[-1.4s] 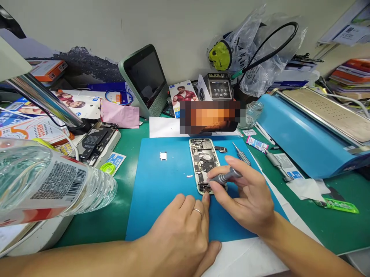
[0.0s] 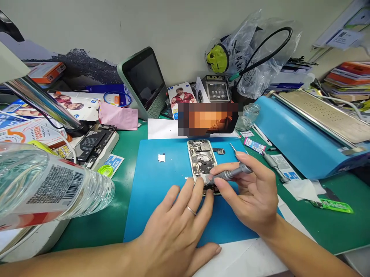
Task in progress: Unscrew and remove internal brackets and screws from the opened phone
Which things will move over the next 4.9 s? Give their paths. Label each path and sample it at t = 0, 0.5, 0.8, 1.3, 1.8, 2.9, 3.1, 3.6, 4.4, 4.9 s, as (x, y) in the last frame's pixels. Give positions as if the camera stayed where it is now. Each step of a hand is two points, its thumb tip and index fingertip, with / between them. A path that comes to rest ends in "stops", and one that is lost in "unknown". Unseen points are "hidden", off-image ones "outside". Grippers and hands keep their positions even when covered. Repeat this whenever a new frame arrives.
dark gray precision screwdriver: (230, 175) (230, 174) (229, 172) (233, 170) (236, 168) (241, 165) (241, 166) (240, 165) (282, 156) (283, 152)
left hand: (221, 245)/(213, 193) (223, 249)/(212, 190) (222, 248)/(210, 189) (223, 248)/(209, 189) (222, 247)/(211, 189) (222, 246)/(210, 189) (222, 246)/(209, 189) (222, 247)/(209, 189) (225, 253)/(224, 213) (222, 253)/(214, 198)
right hand: (218, 178)/(237, 153) (217, 178)/(235, 153) (216, 176)/(234, 151) (219, 175)/(239, 148) (221, 174)/(243, 146) (226, 171)/(246, 144) (227, 170)/(246, 143) (227, 170)/(247, 144) (303, 148)/(265, 157) (279, 147)/(270, 140)

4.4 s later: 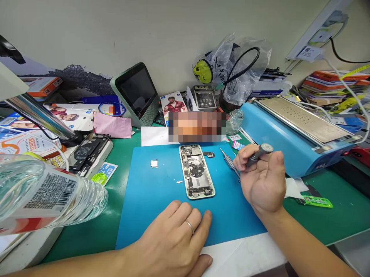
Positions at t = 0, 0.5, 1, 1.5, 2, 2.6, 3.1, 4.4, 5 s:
dark gray precision screwdriver: (256, 156) (257, 153) (258, 162) (229, 164) (233, 166) (228, 159) (227, 158) (223, 145) (225, 145)
silver precision screwdriver: (230, 162) (230, 162) (230, 162) (230, 162) (227, 167) (222, 161) (220, 161) (217, 147) (218, 148)
left hand: (214, 252)/(212, 213) (211, 252)/(204, 200) (211, 251)/(204, 200) (210, 250)/(205, 201) (208, 247)/(205, 202) (209, 249)/(205, 201) stops
right hand: (271, 148)/(244, 157) (253, 148)/(246, 142) (241, 162)/(232, 154) (233, 171)/(217, 169) (240, 183)/(228, 172) (232, 175)/(227, 176) (226, 176)/(222, 173) (222, 158)/(222, 158) (224, 159)/(223, 159)

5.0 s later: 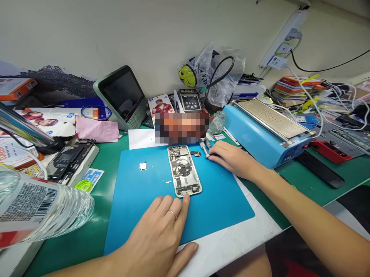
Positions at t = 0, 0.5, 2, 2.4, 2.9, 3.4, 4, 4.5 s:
gray precision screwdriver with dark tip: hidden (240, 161) (240, 155) (245, 154) (245, 150) (243, 151) (229, 160) hidden
right hand: (208, 156)/(208, 157) (248, 168)/(246, 166) (239, 157)/(234, 152) (243, 153)/(241, 146) (239, 149)/(241, 141) (234, 153)/(233, 146) (235, 159)/(222, 159) (220, 156)/(211, 153)

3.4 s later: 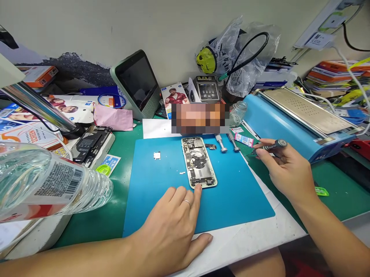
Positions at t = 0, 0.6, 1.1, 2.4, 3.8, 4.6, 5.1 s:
dark gray precision screwdriver: (232, 142) (232, 142) (233, 137) (259, 170) (215, 153) (216, 152) (213, 154)
gray precision screwdriver with dark tip: (269, 147) (250, 157) hidden (246, 148) stops
left hand: (212, 235)/(203, 187) (212, 234)/(204, 188) (212, 233)/(204, 187) (211, 233)/(204, 188) (193, 206)/(199, 180) (221, 226)/(198, 181) (221, 228)/(198, 182)
right hand: (258, 149)/(256, 141) (257, 156)/(242, 154) (240, 151)/(230, 147) (252, 172)/(253, 154) (210, 167)/(215, 146) (211, 167)/(215, 144) (209, 169)/(212, 146)

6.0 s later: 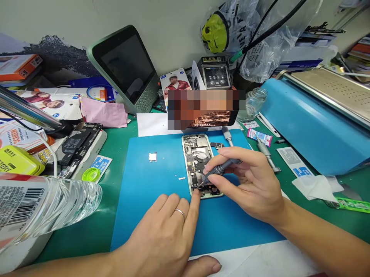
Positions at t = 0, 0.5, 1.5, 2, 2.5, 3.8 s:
dark gray precision screwdriver: (220, 169) (222, 167) (248, 150) (250, 154) (248, 156) (244, 157)
left hand: (226, 260)/(201, 193) (225, 261)/(201, 193) (202, 189)/(202, 174) (203, 183)/(204, 176) (202, 179)/(205, 182) (201, 178)/(205, 182)
right hand: (212, 175)/(219, 152) (213, 172)/(221, 148) (231, 155)/(255, 130) (230, 158)/(263, 130) (231, 162)/(267, 130) (227, 164)/(259, 133)

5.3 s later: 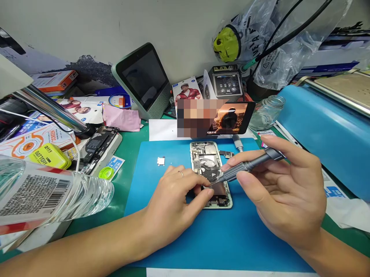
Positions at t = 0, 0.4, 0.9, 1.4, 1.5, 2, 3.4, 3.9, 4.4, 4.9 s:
left hand: (210, 188)/(212, 191) (209, 187)/(211, 192) (211, 189)/(211, 192) (209, 187)/(210, 193) (209, 187)/(210, 193) (209, 188)/(209, 193) (210, 188)/(210, 192) (209, 187)/(211, 193) (208, 196)/(205, 194) (222, 244)/(217, 209)
right hand: (237, 172)/(262, 136) (237, 173)/(262, 136) (237, 172)/(262, 135) (235, 170)/(258, 133) (235, 170)/(258, 133) (234, 170)/(255, 135) (236, 169)/(259, 136) (237, 169)/(259, 135) (238, 169)/(265, 133) (233, 176)/(255, 144)

